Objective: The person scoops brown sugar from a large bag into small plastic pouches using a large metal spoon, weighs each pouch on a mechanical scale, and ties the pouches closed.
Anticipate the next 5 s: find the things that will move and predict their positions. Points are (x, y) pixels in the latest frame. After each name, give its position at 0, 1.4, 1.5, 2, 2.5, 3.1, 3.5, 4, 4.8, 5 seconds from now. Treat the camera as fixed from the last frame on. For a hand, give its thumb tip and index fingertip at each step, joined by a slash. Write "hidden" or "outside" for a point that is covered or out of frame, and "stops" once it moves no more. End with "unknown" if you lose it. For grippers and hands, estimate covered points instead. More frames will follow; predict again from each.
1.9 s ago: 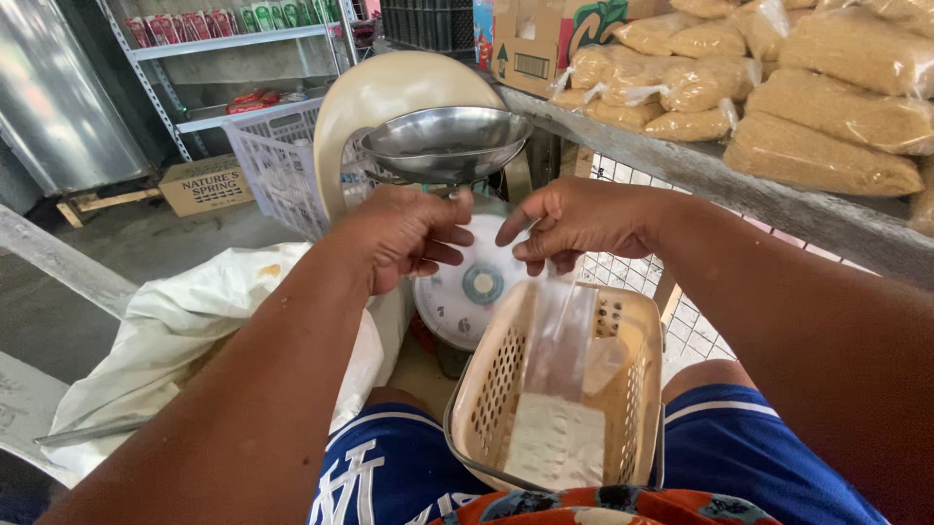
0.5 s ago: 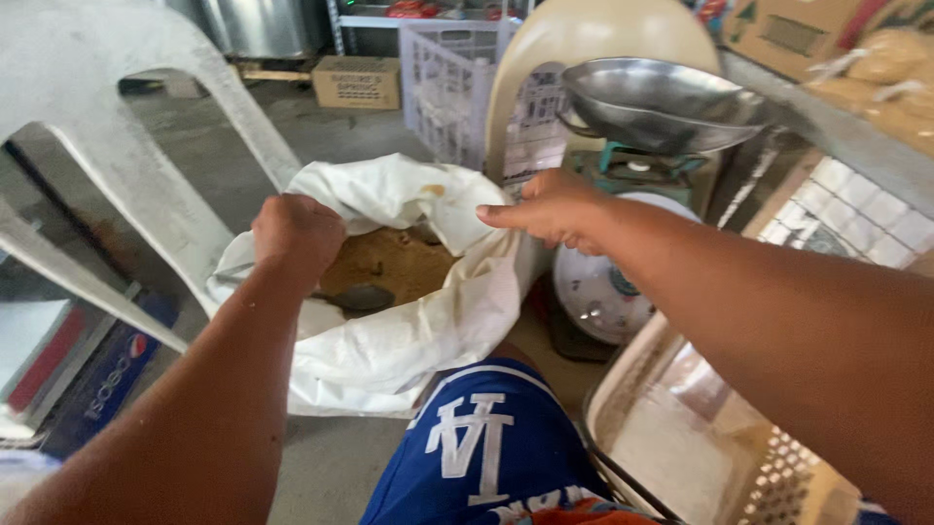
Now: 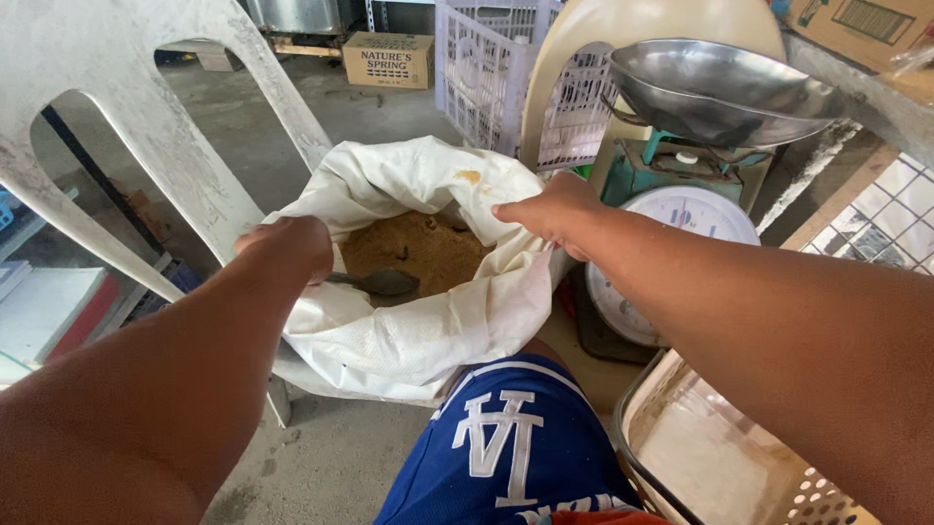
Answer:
large white sack of brown sugar: (409, 270) (426, 253) (434, 246) (450, 229) (482, 238) (441, 254) (422, 250) (405, 238) (415, 243) (414, 245)
large metal spoon: (365, 281) (297, 103) (300, 74) (330, 49) (391, 16) (308, 57) (375, 86) (424, 207) (363, 244) (370, 250)
left hand: (308, 272)/(299, 254) (313, 211)/(290, 224) (321, 190)/(299, 194) (374, 112)/(357, 116) (429, 119)/(409, 125) (337, 163)/(312, 185) (360, 216)/(299, 210) (395, 304)/(371, 291) (340, 301)/(346, 312) (339, 296)/(341, 304)
right hand: (498, 213)/(538, 221) (533, 189)/(546, 190) (539, 186)/(549, 190) (552, 187)/(564, 190) (557, 192)/(571, 197) (540, 202)/(569, 225) (536, 224)/(539, 232) (524, 183)/(506, 188) (535, 264)/(537, 269) (536, 270)/(545, 281)

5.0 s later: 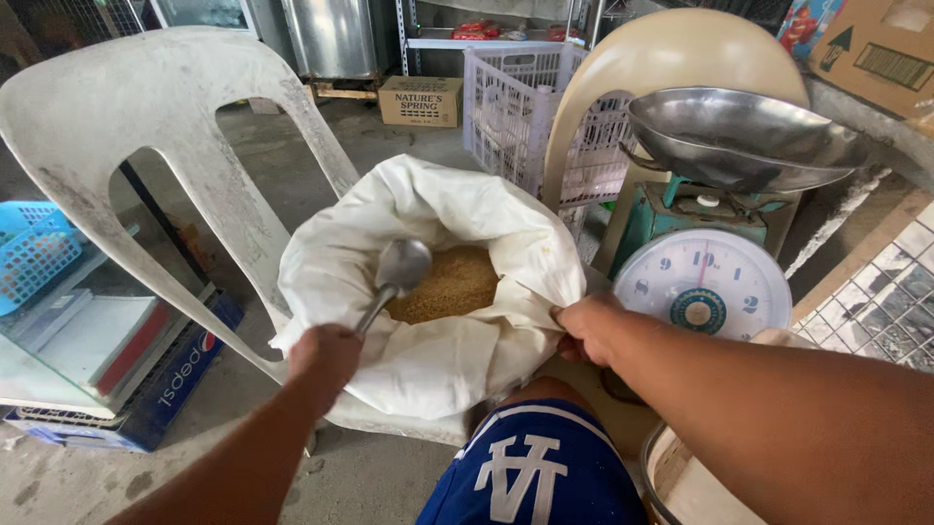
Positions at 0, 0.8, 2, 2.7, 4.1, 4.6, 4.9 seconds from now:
large metal spoon: (385, 292) (397, 309) (417, 331) (417, 331) hidden hidden (390, 321)
small clear plastic pouch: hidden (804, 409) (804, 409) (814, 435) (443, 266) (461, 291) (484, 265)
left hand: (355, 334)/(357, 341) (391, 301)/(366, 306) (720, 396)/(698, 405) (715, 388)/(704, 382) (426, 209)/(433, 227) (424, 255)/(426, 279) (391, 302)/(371, 297)
right hand: (548, 307)/(558, 318) (758, 277)/(753, 291) (740, 482)/(733, 469) (814, 425)/(795, 409) (412, 227)/(429, 227) (486, 281)/(480, 275) (516, 253)/(504, 246)

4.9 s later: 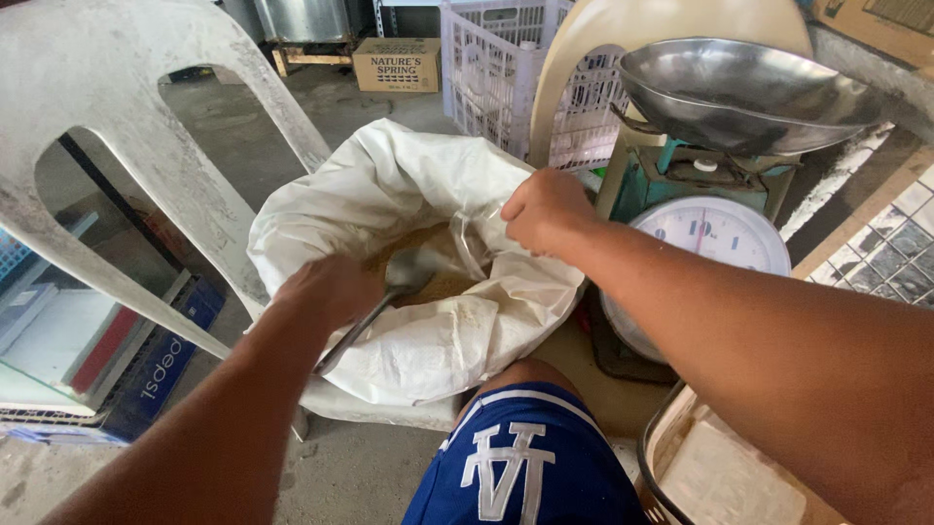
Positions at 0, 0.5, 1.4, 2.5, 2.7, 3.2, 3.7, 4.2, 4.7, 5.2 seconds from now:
large metal spoon: (379, 303) (374, 258) (381, 258) (374, 205) (378, 202) (382, 186) (415, 214) (393, 177) (401, 152) (404, 168)
small clear plastic pouch: (476, 242) (485, 230) (488, 237) (453, 256) (455, 257) (458, 256) (457, 251) (464, 255) (464, 252) (452, 254)
left hand: (380, 284)/(359, 278) (343, 295)/(343, 286) (336, 264)/(340, 274) (305, 213)/(311, 219) (319, 216)/(320, 215) (317, 216)/(339, 212) (409, 255)/(387, 270) (424, 244)/(408, 251) (434, 218)/(422, 224) (441, 230)/(419, 242)
right hand: (510, 228)/(497, 221) (524, 219)/(517, 213) (530, 206)/(523, 207) (465, 229)/(469, 220) (463, 223)/(468, 217) (469, 219)/(473, 214) (472, 227)/(468, 207) (473, 232)/(472, 214) (480, 218)/(480, 205) (456, 223)/(452, 205)

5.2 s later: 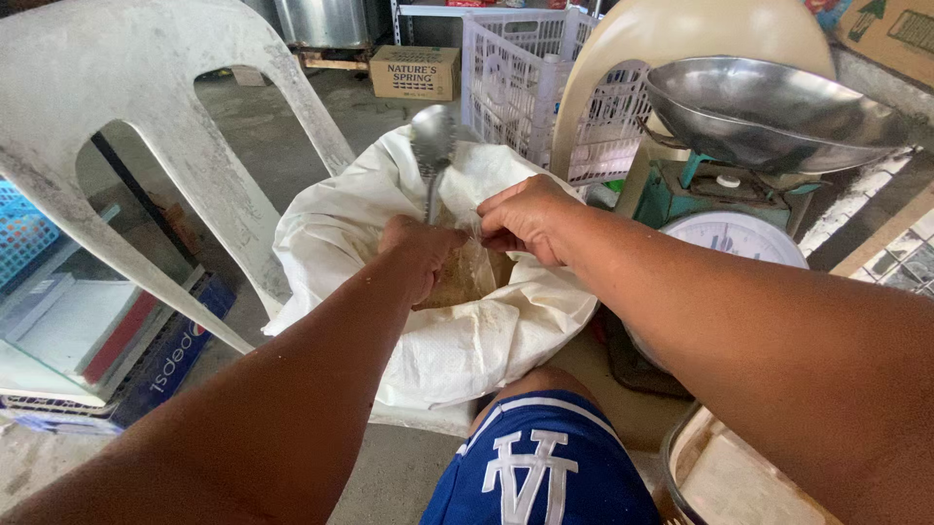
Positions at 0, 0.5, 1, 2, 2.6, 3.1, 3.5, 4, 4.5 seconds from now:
large metal spoon: (433, 172) (439, 183) (422, 143) (419, 296) (394, 204) (416, 146) (420, 143) (397, 138) (397, 251)
small clear plastic pouch: (476, 260) (480, 263) (487, 259) (489, 251) (497, 250) (490, 246) (492, 247) (485, 244) (495, 247)
left hand: (465, 235)/(442, 246) (470, 248)/(454, 256) (419, 222)/(402, 231) (398, 289)/(403, 289) (322, 195)/(350, 208) (346, 128)/(354, 143) (330, 117)/(329, 128) (322, 111)/(308, 124) (364, 257)/(358, 263)
right hand: (480, 229)/(476, 211) (492, 235)/(485, 215) (504, 239)/(501, 218) (494, 219)/(490, 198) (494, 194)/(499, 184) (497, 185)/(499, 180) (499, 183)/(500, 180) (502, 184)/(499, 162) (506, 185)/(503, 162)

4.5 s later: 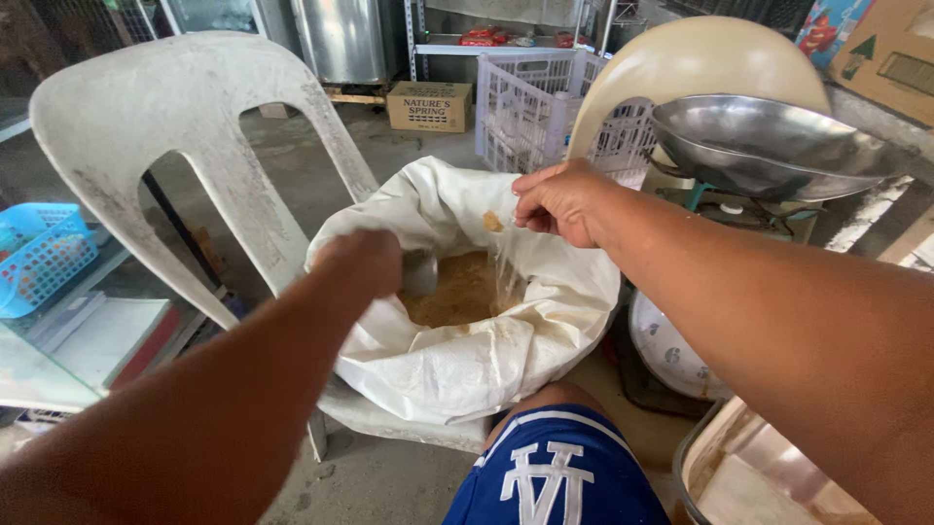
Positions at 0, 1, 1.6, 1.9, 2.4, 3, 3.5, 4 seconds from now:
large metal spoon: (413, 271) (428, 183) (447, 155) (450, 148) (452, 201) (466, 187) (468, 130) (417, 251)
left hand: (382, 276)/(376, 282) (360, 173)/(382, 176) (366, 147)/(362, 155) (359, 162)/(395, 153) (480, 243)/(474, 255) (501, 240)/(478, 244) (465, 207)/(450, 213) (379, 256)/(369, 267)
right hand: (518, 210)/(515, 188) (516, 208)/(520, 198) (517, 191)/(518, 187) (517, 192)/(518, 184) (512, 212)/(507, 192) (519, 220)/(510, 196) (511, 203)/(521, 202) (533, 198)/(533, 182)

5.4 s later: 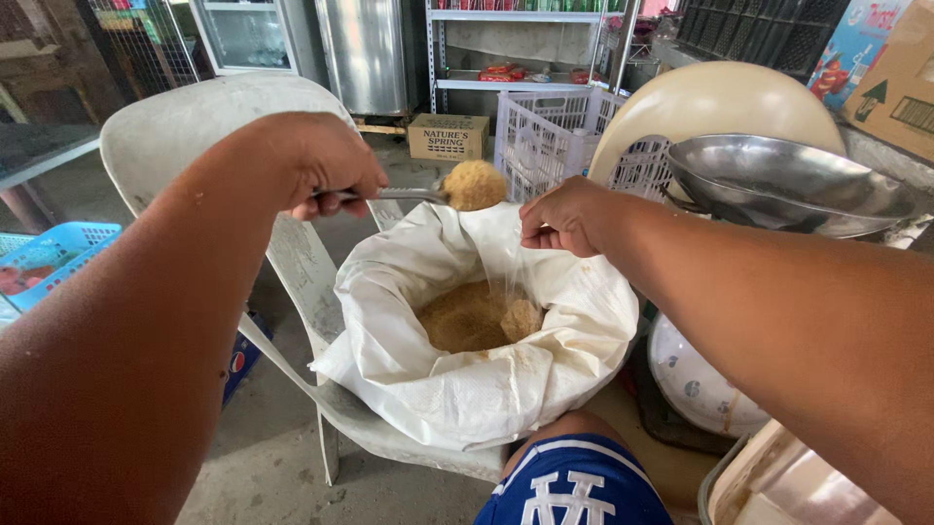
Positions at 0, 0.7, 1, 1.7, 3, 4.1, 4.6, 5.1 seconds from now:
large metal spoon: (438, 193) (459, 179) (443, 185) (462, 337) (455, 203) (426, 296) (422, 332) (437, 213)
left hand: (372, 193)/(383, 188) (376, 198)/(400, 183) (378, 176)/(362, 193) (451, 317)/(449, 317) (385, 212)/(400, 202) (402, 295)/(400, 278) (406, 320)/(408, 324) (368, 222)/(389, 214)
right hand: (521, 227)/(522, 213) (528, 224)/(532, 217) (527, 227)/(528, 214) (544, 241)/(542, 226) (527, 228)/(530, 215) (543, 223)/(542, 214) (543, 231)/(541, 219) (532, 228)/(534, 218)

